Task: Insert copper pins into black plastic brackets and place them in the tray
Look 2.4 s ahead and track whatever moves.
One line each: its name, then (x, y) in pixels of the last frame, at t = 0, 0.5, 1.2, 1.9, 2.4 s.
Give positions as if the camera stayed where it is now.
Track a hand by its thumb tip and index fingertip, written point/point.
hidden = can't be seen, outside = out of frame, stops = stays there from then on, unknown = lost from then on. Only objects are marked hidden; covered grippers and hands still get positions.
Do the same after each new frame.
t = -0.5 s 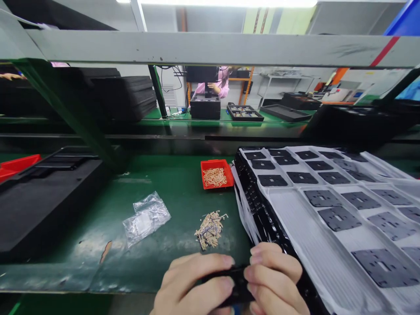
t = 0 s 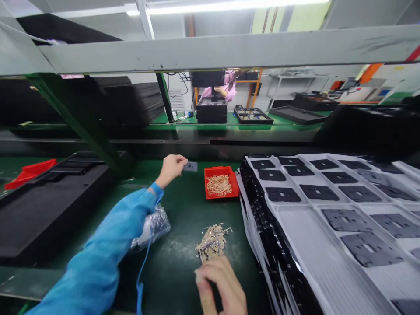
small black plastic bracket: (190, 166) (199, 164) stops
left hand: (191, 163)/(187, 160) (199, 186)/(197, 181) (201, 226)/(201, 223) (194, 235)/(201, 236) (194, 237)/(201, 237)

